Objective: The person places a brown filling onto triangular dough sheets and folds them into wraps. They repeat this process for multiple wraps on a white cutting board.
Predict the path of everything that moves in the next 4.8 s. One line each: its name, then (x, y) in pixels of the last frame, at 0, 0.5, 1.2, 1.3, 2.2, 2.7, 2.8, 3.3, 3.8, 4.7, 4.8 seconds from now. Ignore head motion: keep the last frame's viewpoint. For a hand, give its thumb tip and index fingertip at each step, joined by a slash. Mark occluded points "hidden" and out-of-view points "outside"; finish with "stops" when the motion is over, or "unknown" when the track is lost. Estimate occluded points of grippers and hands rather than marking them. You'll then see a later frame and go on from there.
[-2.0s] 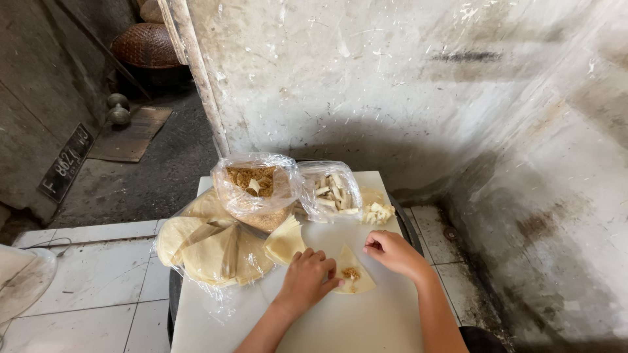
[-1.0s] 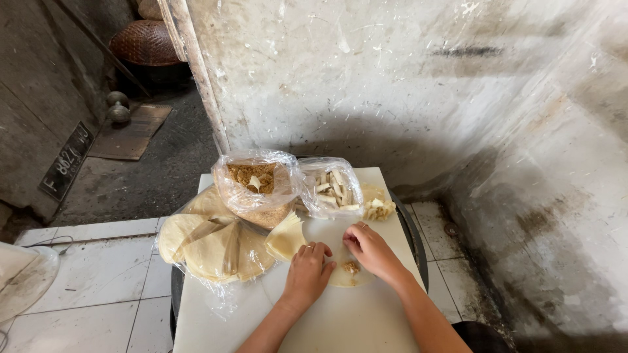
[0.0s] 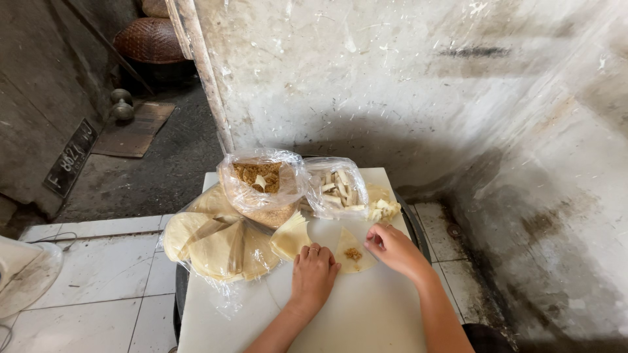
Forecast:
dough wrap with brown filling: (352, 253) (352, 253) (352, 253) (352, 253) (352, 253) (352, 253) (352, 253) (356, 240) (358, 235) (353, 238) (353, 239)
left hand: (339, 266)/(331, 263) (337, 266)/(330, 263) (337, 264)/(329, 259) (337, 264)/(329, 260) (340, 268)/(330, 264) (340, 271)/(334, 264) (338, 270)/(333, 265) (344, 268)/(337, 257) (346, 277)/(344, 257) (342, 256)/(340, 254) (343, 260)/(340, 249)
right hand: (366, 244)/(372, 244) (367, 240)/(364, 232) (361, 253)/(344, 229) (360, 256)/(344, 232) (361, 252)/(343, 226) (374, 253)/(376, 246) (373, 256)/(378, 251) (371, 255)/(375, 253) (365, 254)/(368, 244) (352, 257)/(351, 254) (354, 257)/(353, 249)

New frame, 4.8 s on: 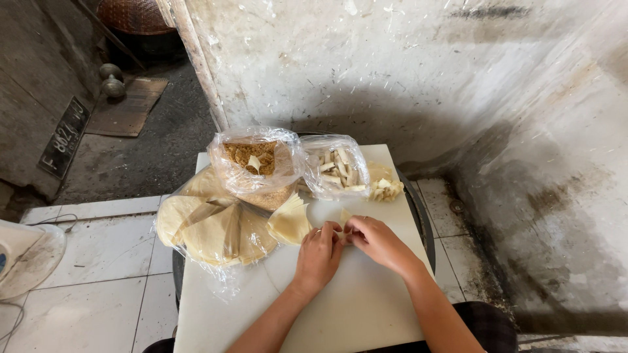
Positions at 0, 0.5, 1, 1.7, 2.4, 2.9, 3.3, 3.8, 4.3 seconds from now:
dough wrap with brown filling: (344, 233) (346, 235) (347, 230) (345, 232) (336, 226) (336, 222) (341, 209) (356, 193) (355, 193)
left hand: (340, 242)/(337, 231) (345, 250)/(340, 242) (344, 236)/(335, 234) (341, 236)/(339, 238) (328, 226)/(321, 215) (325, 224)/(315, 211) (310, 215)/(301, 206) (302, 213)/(292, 206) (299, 212)/(294, 205)
right hand: (352, 239)/(351, 231) (359, 235)/(356, 232) (356, 235)/(363, 229) (359, 237)/(353, 235) (365, 239)/(347, 212) (365, 235)/(347, 217) (356, 215)/(348, 197) (371, 195)/(369, 187) (364, 203)/(361, 192)

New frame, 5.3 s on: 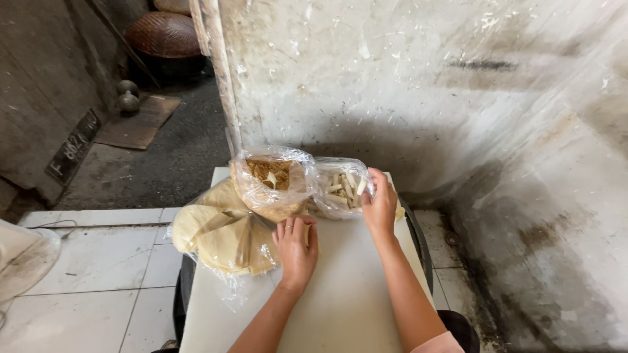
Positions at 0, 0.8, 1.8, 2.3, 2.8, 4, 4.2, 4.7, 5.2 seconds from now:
stack of triangular dough sheets: (307, 234) (301, 240) (342, 246) (336, 239) (319, 230) (323, 233) (337, 244) (342, 242) (318, 229)
thin triangular dough sheet: hidden hidden hidden (349, 248) (350, 266) (346, 245) stops
thin triangular dough sheet: hidden hidden hidden hidden hidden hidden hidden (341, 248) (347, 264)
left hand: (313, 228)/(311, 223) (297, 233)/(275, 233) (335, 239)/(346, 236) (333, 238)/(338, 233) (310, 227)/(314, 219) (309, 226)/(318, 223) (329, 236)/(337, 240) (335, 239)/(343, 245) (303, 222)/(308, 222)
right hand: (364, 193)/(371, 172) (316, 216)/(317, 211) (359, 247)/(363, 233) (365, 243)/(366, 239) (350, 248)/(355, 234) (354, 244)/(357, 228) (351, 248)/(356, 238) (355, 255)/(354, 249) (350, 255)/(349, 243)

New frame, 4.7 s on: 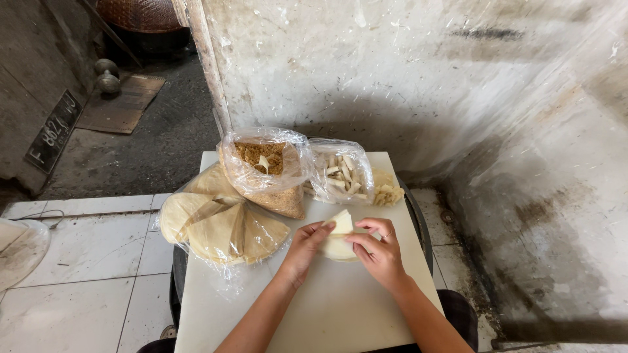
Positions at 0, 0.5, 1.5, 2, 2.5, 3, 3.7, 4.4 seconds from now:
stack of triangular dough sheets: (339, 231) (313, 219) (322, 225) (336, 234) (326, 226) (314, 221) (317, 223) (338, 238)
thin triangular dough sheet: (339, 245) (346, 258) (344, 253) stops
thin triangular dough sheet: hidden hidden hidden hidden (345, 249) (354, 267) (354, 260) (349, 261)
left hand: (331, 225)/(339, 230) (297, 208)/(303, 208) (310, 213)/(318, 213) (332, 228)/(338, 230) (316, 217)/(322, 220) (301, 213)/(309, 209) (308, 213)/(314, 213) (333, 231)/(338, 233)
right hand: (353, 242)/(351, 235) (347, 241)/(346, 228) (351, 230)/(355, 217) (347, 238)/(355, 225) (348, 252)/(347, 245) (349, 252)/(353, 242) (351, 246)/(356, 233) (347, 238)/(360, 226)

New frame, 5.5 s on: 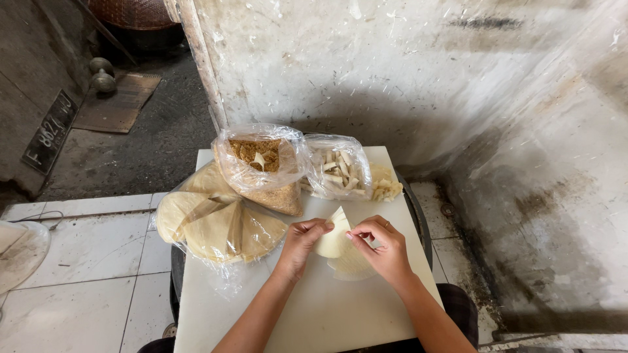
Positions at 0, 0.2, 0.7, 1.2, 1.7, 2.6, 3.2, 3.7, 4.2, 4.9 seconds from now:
stack of triangular dough sheets: (334, 234) (332, 232) (322, 222) (321, 220) (324, 222) (334, 238) (331, 243) (326, 224) stops
thin triangular dough sheet: hidden (338, 240) (354, 276) (352, 278) stops
thin triangular dough sheet: hidden hidden hidden hidden hidden hidden (338, 245) (361, 318) (354, 289) (352, 291)
left hand: (329, 226)/(335, 227) (327, 225)/(332, 226) (314, 211)/(321, 214) (313, 210)/(320, 213) (318, 213)/(323, 215) (331, 229)/(338, 230) (331, 235)/(334, 240) (316, 214)/(323, 220) (318, 213)/(324, 219) (322, 215)/(328, 220)
right hand: (350, 236)/(355, 234) (352, 237)/(357, 236) (358, 267)/(358, 254) (361, 266)/(364, 249) (358, 264)/(364, 244) (347, 236)/(359, 225) (344, 247)/(347, 238) (362, 292)/(358, 283) (359, 271)/(363, 253) (356, 274)/(364, 249)

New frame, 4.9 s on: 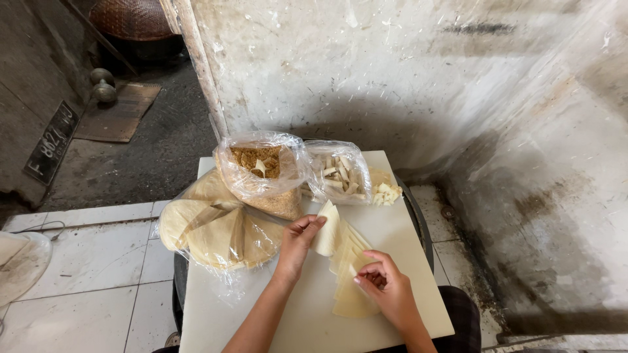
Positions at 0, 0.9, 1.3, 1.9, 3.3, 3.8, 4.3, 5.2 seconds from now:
stack of triangular dough sheets: (327, 229) (351, 265) (354, 271) (355, 274) (354, 279) (354, 272) (324, 231) (315, 219)
thin triangular dough sheet: (353, 294) (365, 287) stops
thin triangular dough sheet: hidden hidden hidden hidden hidden (358, 280) (357, 318) (355, 310)
left hand: (322, 219)/(328, 224) (354, 259)/(356, 257) (354, 268)/(357, 267) (358, 270)/(359, 267) (362, 270)/(361, 275) (359, 265)/(358, 270) (319, 221)/(321, 226) (309, 215)/(304, 216)
right hand: (357, 278)/(364, 253) (367, 272)/(378, 257) (369, 272)/(380, 261) (370, 272)/(379, 263) (365, 280)/(378, 264) (368, 280)/(371, 274) (354, 301)/(351, 285) (358, 287)/(367, 260)

